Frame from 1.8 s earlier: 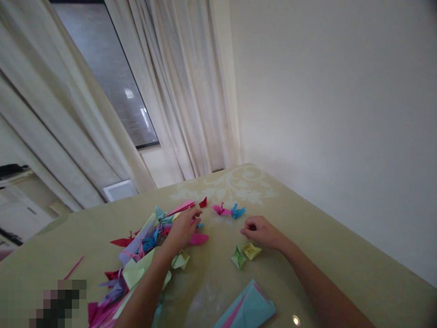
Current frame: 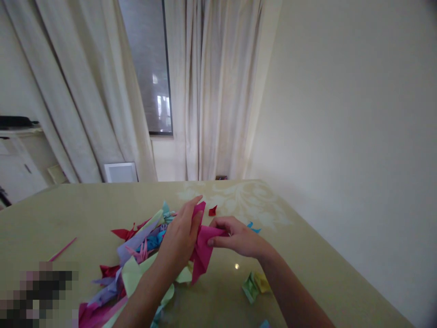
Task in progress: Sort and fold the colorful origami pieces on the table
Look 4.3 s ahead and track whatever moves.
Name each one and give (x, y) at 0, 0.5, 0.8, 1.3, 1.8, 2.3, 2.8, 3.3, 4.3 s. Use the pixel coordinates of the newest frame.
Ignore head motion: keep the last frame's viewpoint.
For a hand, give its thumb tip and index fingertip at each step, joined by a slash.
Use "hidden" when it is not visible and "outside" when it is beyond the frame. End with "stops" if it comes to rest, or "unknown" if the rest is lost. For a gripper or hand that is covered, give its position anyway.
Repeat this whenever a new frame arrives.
pink paper pinwheel: (205, 240) (240, 207) stops
blue paper boat: hidden (204, 235) (207, 243) (216, 231) (218, 229) (230, 277) (232, 291) (239, 295) (239, 295)
red paper boat: hidden (171, 237) (171, 237) (171, 237) (171, 237) (175, 235) (178, 233) (218, 237) (236, 265)
light green paper boat: hidden hidden hidden hidden hidden (182, 253) (182, 253) (186, 254) (194, 256)
left hand: (200, 211)/(203, 198) (199, 246)/(208, 233) (204, 246)/(212, 238) (225, 237)/(227, 221) (222, 232)/(229, 220) (167, 238)/(177, 237) (173, 234)/(177, 235) (217, 235)/(222, 236) (184, 255)/(194, 248)
right hand: (205, 245)/(210, 240) (247, 202)/(251, 200) (239, 206)/(239, 205) (224, 231)/(221, 229) (228, 228)/(228, 233) (240, 267)/(232, 271) (242, 285)/(233, 280) (212, 243)/(210, 230) (236, 285)/(232, 269)

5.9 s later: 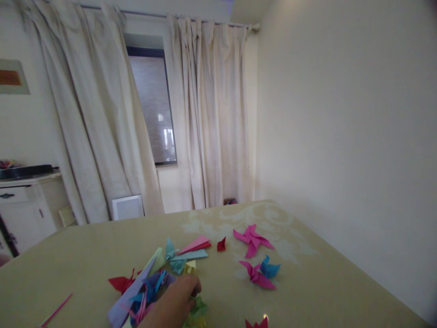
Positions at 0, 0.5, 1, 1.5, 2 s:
light green paper boat: (199, 305) (207, 297) (230, 289) (252, 292) outside
left hand: (187, 306)/(198, 296) (196, 286)/(204, 284) (216, 279)/(217, 280) (212, 301)/(214, 298) (204, 302)/(206, 306)

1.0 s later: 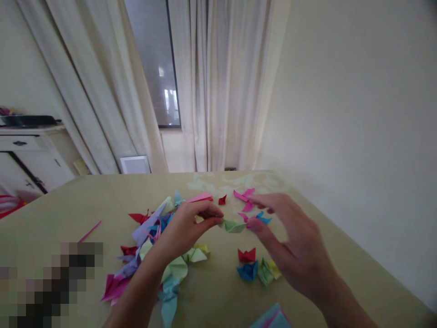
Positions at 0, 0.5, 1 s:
light green paper boat: (234, 226) (249, 231) (255, 262)
left hand: (222, 219)/(223, 220) (216, 234)/(217, 233) (208, 235)/(210, 238)
right hand: (250, 225)/(244, 207) (250, 226)/(251, 230) (253, 252)/(252, 253)

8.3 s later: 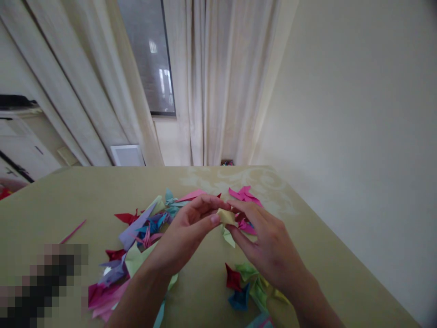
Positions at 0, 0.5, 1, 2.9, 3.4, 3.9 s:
pale yellow paper boat: (227, 217) (222, 213) (222, 215) (236, 274) stops
purple paper crane: hidden hidden hidden (172, 220) (165, 209) (206, 207)
left hand: (221, 216)/(222, 207) (222, 218)/(223, 202) (224, 221)/(222, 206) (153, 216)/(152, 210) (155, 211)/(157, 211) (188, 211)/(192, 210)
right hand: (231, 225)/(225, 205) (233, 224)/(228, 211) (234, 227)/(232, 221) unknown

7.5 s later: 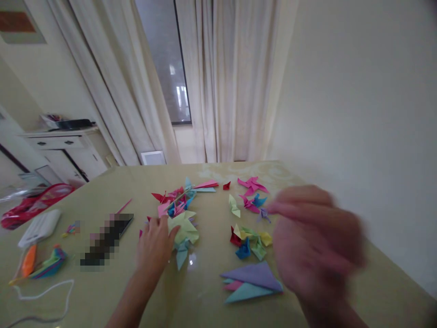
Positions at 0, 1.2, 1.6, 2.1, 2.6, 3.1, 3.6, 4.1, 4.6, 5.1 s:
lavender paper airplane: (254, 275) (254, 275) (254, 275) (254, 275) (254, 275) (254, 275) (254, 275) (254, 277) (249, 277) (237, 277)
pale green paper pinwheel: (181, 226) (262, 178) (262, 187) stops
pink paper airplane: hidden hidden hidden (179, 215) (190, 220) (205, 227) (249, 267) (272, 276) (268, 278) (262, 286)
stack of teal and pink paper airplanes: (247, 290) (247, 290) (247, 290) (247, 290) (247, 290) (247, 290) (247, 290) (254, 288) (261, 285) (262, 292)
left hand: (175, 225)/(169, 221) (186, 227)/(184, 224) (181, 224)/(185, 224) (180, 215)/(183, 212) (175, 225)/(177, 222) (196, 227)/(195, 221) (229, 260)/(233, 256) (250, 298)/(240, 260) (239, 282)/(241, 272) (239, 284)/(243, 276)
right hand: (255, 215)/(244, 194) (257, 176)/(259, 171) (224, 192)/(225, 180) (200, 227)/(200, 216) (195, 226)/(193, 219) (208, 221)/(205, 223) (261, 282)/(257, 258) (286, 286)/(283, 288) (284, 285)/(284, 293) (279, 287)/(286, 302)

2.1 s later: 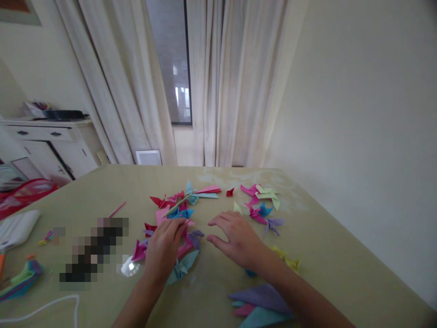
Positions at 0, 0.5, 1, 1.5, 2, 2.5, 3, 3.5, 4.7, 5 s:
lavender paper airplane: (260, 298) (260, 298) (260, 298) (260, 298) (267, 298) (260, 297) (246, 298) hidden (252, 308) hidden
pink paper airplane: (183, 224) (199, 232) (216, 240) (267, 289) (288, 299) (282, 300) (277, 310) (270, 310) (264, 325) (256, 313)
stack of teal and pink paper airplanes: (258, 315) (258, 315) (258, 315) (258, 315) (267, 316) (273, 312) (274, 320) (277, 303) (260, 309) (250, 300)
left hand: (185, 224)/(187, 220) (182, 238)/(186, 234) (206, 240)/(205, 233) (245, 281)/(247, 276) (264, 325)/(249, 278) (249, 304)/(250, 291) (249, 306)/(253, 296) (252, 311)/(255, 303) (229, 267)/(231, 264) (198, 240)/(201, 233)
right hand: (207, 239)/(208, 226) (204, 238)/(202, 230) (220, 234)/(216, 236) (281, 308)/(273, 278) (308, 313)/(300, 312) (304, 311)/(301, 319) (298, 312)/outside (276, 316)/(280, 283) (278, 316)/(271, 302) (276, 312)/(265, 296)

